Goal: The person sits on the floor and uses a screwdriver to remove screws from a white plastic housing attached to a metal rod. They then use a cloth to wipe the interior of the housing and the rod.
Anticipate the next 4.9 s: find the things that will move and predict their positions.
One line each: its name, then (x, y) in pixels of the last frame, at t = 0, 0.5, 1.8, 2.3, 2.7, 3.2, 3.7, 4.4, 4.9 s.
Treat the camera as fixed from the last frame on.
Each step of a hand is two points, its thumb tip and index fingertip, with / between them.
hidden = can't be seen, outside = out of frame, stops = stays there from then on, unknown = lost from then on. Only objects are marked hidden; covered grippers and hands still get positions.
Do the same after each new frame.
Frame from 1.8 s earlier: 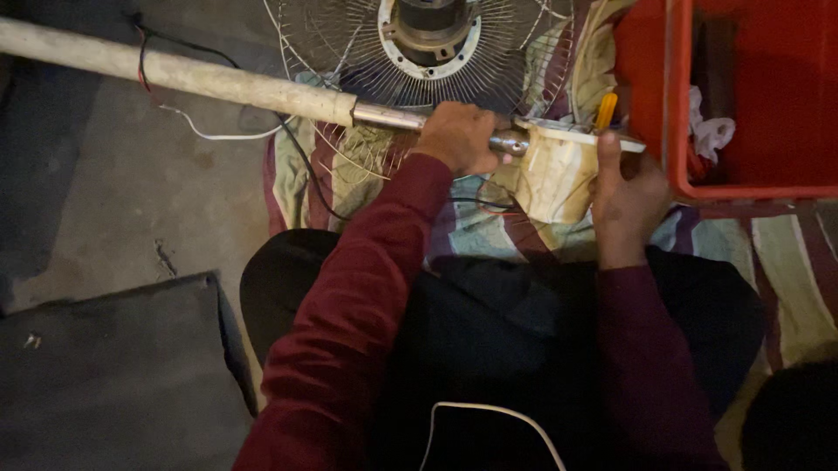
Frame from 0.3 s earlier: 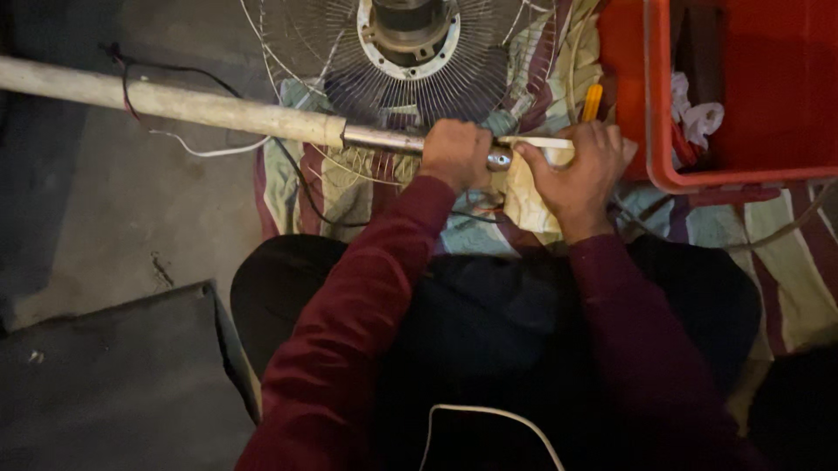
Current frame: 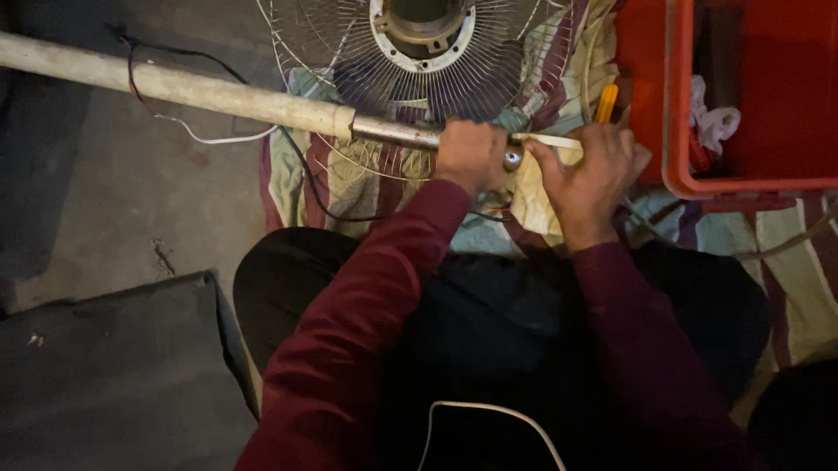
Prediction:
white and chrome fan stand pole: (262, 105) (261, 105) (260, 110) (260, 104) (267, 98) (263, 121) (253, 88) (273, 72) (268, 76)
white plastic motor housing: (550, 183) (551, 187) (547, 187) (549, 188) (548, 176) (563, 193) (582, 181) (604, 159) (600, 153)
left hand: (510, 162)/(493, 150) (497, 158)/(489, 144) (500, 174)/(489, 150) (496, 172)/(495, 149) (508, 169)/(505, 141) (502, 179)/(502, 144) (515, 174)/(509, 132) (527, 146)/(531, 111) (528, 149)/(528, 106)
right hand: (528, 146)/(574, 143) (528, 155)/(570, 154) (531, 150)/(567, 147) (531, 155)/(568, 151) (554, 151)/(585, 146) (568, 199)/(541, 185) (528, 160)/(515, 144) (523, 148)/(514, 131) (497, 154)/(517, 126)

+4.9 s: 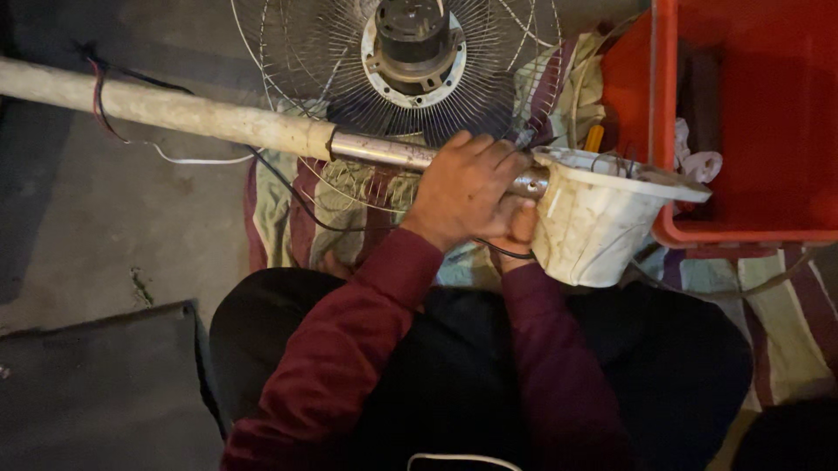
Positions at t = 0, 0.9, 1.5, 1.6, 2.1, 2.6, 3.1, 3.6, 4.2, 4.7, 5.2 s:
white and chrome fan stand pole: (241, 124) (239, 125) (241, 122) (243, 125) (241, 128) (242, 125) (245, 123) (238, 119) (238, 124) (242, 129) (218, 105)
white plastic motor housing: (597, 217) (595, 214) (597, 216) (596, 216) (599, 218) (601, 211) (605, 211) (603, 211) (601, 209) (610, 215) (645, 213)
left hand: (521, 206)/(522, 162) (531, 195)/(554, 132) (530, 193)/(546, 147) (536, 201)/(549, 153) (535, 208)/(547, 158) (536, 201)/(546, 148) (536, 196)/(556, 147) (533, 195)/(553, 143) (540, 198)/(560, 138) (543, 206)/(533, 154) (545, 201)/(549, 154)
right hand: (488, 191)/(509, 163) (479, 192)/(514, 156) (471, 198)/(501, 158) (473, 200)/(502, 161) (477, 200)/(506, 166) (474, 199)/(508, 161) (491, 188)/(515, 159) (495, 183)/(511, 155) (511, 181)/(521, 158) (496, 187)/(520, 156) (551, 176)/(543, 160)

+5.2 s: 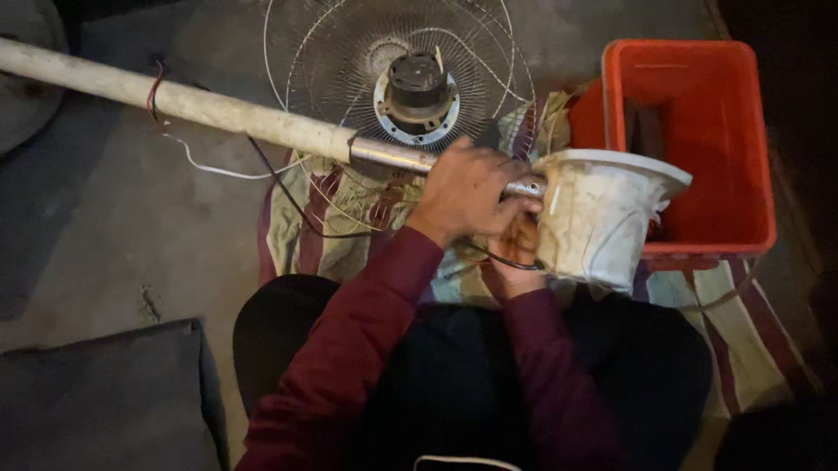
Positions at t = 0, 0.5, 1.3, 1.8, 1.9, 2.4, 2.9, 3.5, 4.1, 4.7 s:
white and chrome fan stand pole: (263, 123) (265, 127) (261, 137) (263, 154) (259, 156) (262, 145) (265, 151) (269, 144) (269, 155) (272, 159)
white plastic motor housing: (601, 216) (605, 222) (604, 224) (595, 231) (592, 230) (592, 235) (586, 228) (583, 222) (563, 226) (563, 196)
left hand: (523, 209)/(524, 173) (537, 213)/(530, 177) (534, 224)/(529, 177) (527, 215)/(528, 175) (517, 216)/(519, 180) (515, 213)/(525, 176) (523, 213)/(520, 177) (512, 202)/(514, 177) (490, 212)/(450, 204) (464, 190)/(466, 159)
right hand: (525, 208)/(518, 193) (535, 208)/(532, 197) (662, 226)/(618, 189) (576, 248)/(629, 199) (573, 252)/(626, 201) (578, 244)/(618, 205) (570, 239)/(620, 196) (563, 227)/(611, 189) (677, 212)/(618, 212) (561, 233)/(578, 215)

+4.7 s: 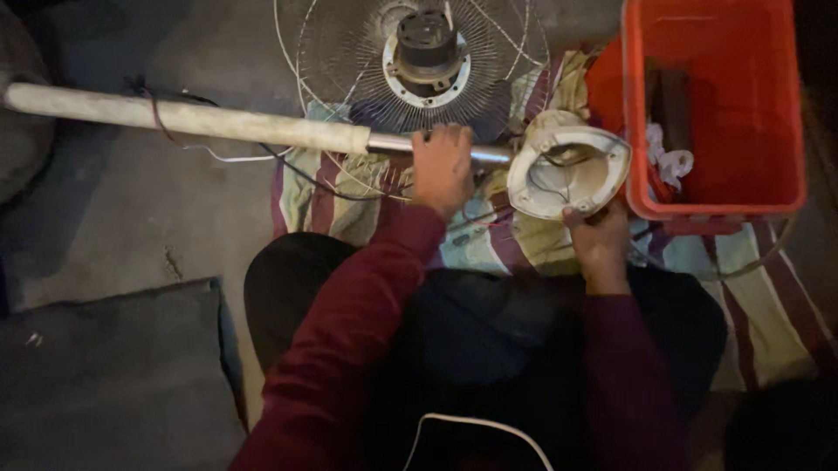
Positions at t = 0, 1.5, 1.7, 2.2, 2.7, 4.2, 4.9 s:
white and chrome fan stand pole: (280, 130) (284, 161) (285, 160) (284, 159) (285, 158) (284, 163) (286, 165)
white plastic motor housing: (568, 167) (560, 179) (560, 179) (556, 177) (562, 175) (560, 181) (558, 185)
left hand: (468, 161)/(469, 129) (489, 209)/(478, 198) (491, 210)/(476, 199) (493, 212)/(478, 199) (495, 214)/(483, 194) (481, 213)/(480, 191) (483, 217)/(477, 197)
right hand: (566, 205)/(583, 187) (500, 203)/(524, 191) (515, 204)/(515, 198) (498, 199)/(524, 186) (505, 199)/(531, 194) (497, 201)/(511, 189) (504, 200)/(512, 197)

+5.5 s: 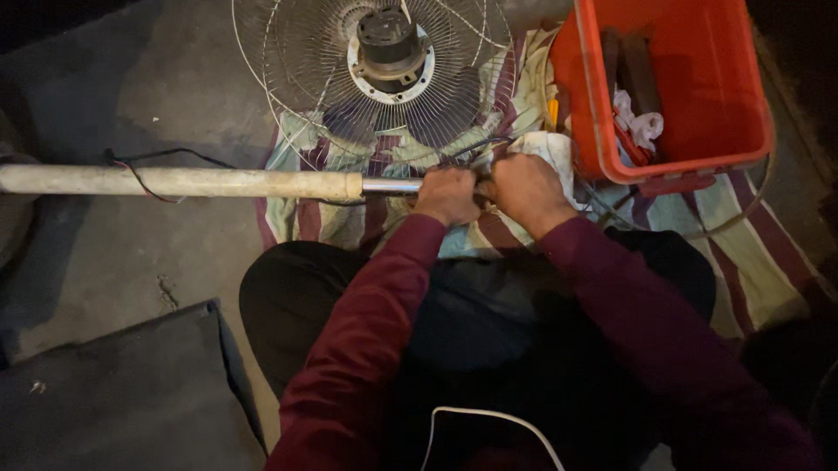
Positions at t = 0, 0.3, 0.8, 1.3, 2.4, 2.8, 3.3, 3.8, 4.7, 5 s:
right hand: (486, 192)/(505, 186) (488, 196)/(484, 189) (487, 203)/(499, 187) (492, 199)/(498, 189) (486, 209)/(489, 185) (483, 192)/(498, 176) (489, 185)/(500, 167) (487, 191)/(494, 178) (493, 190)/(500, 170) (490, 187)/(492, 181)

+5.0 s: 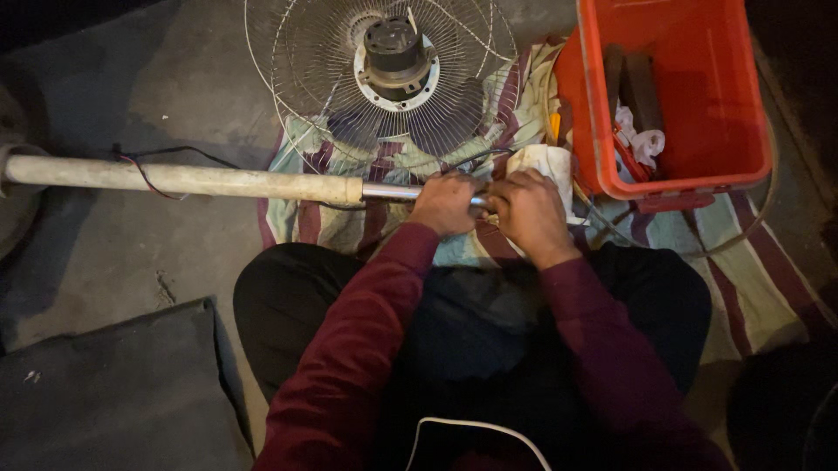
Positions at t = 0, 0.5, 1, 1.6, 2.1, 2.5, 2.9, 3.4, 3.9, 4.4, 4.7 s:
right hand: (489, 198)/(491, 193) (485, 199)/(500, 187) (489, 207)/(484, 198) (490, 197)/(503, 177) (487, 199)/(493, 186) (490, 206)/(490, 190) (487, 205)/(485, 197) (493, 204)/(488, 192) stops

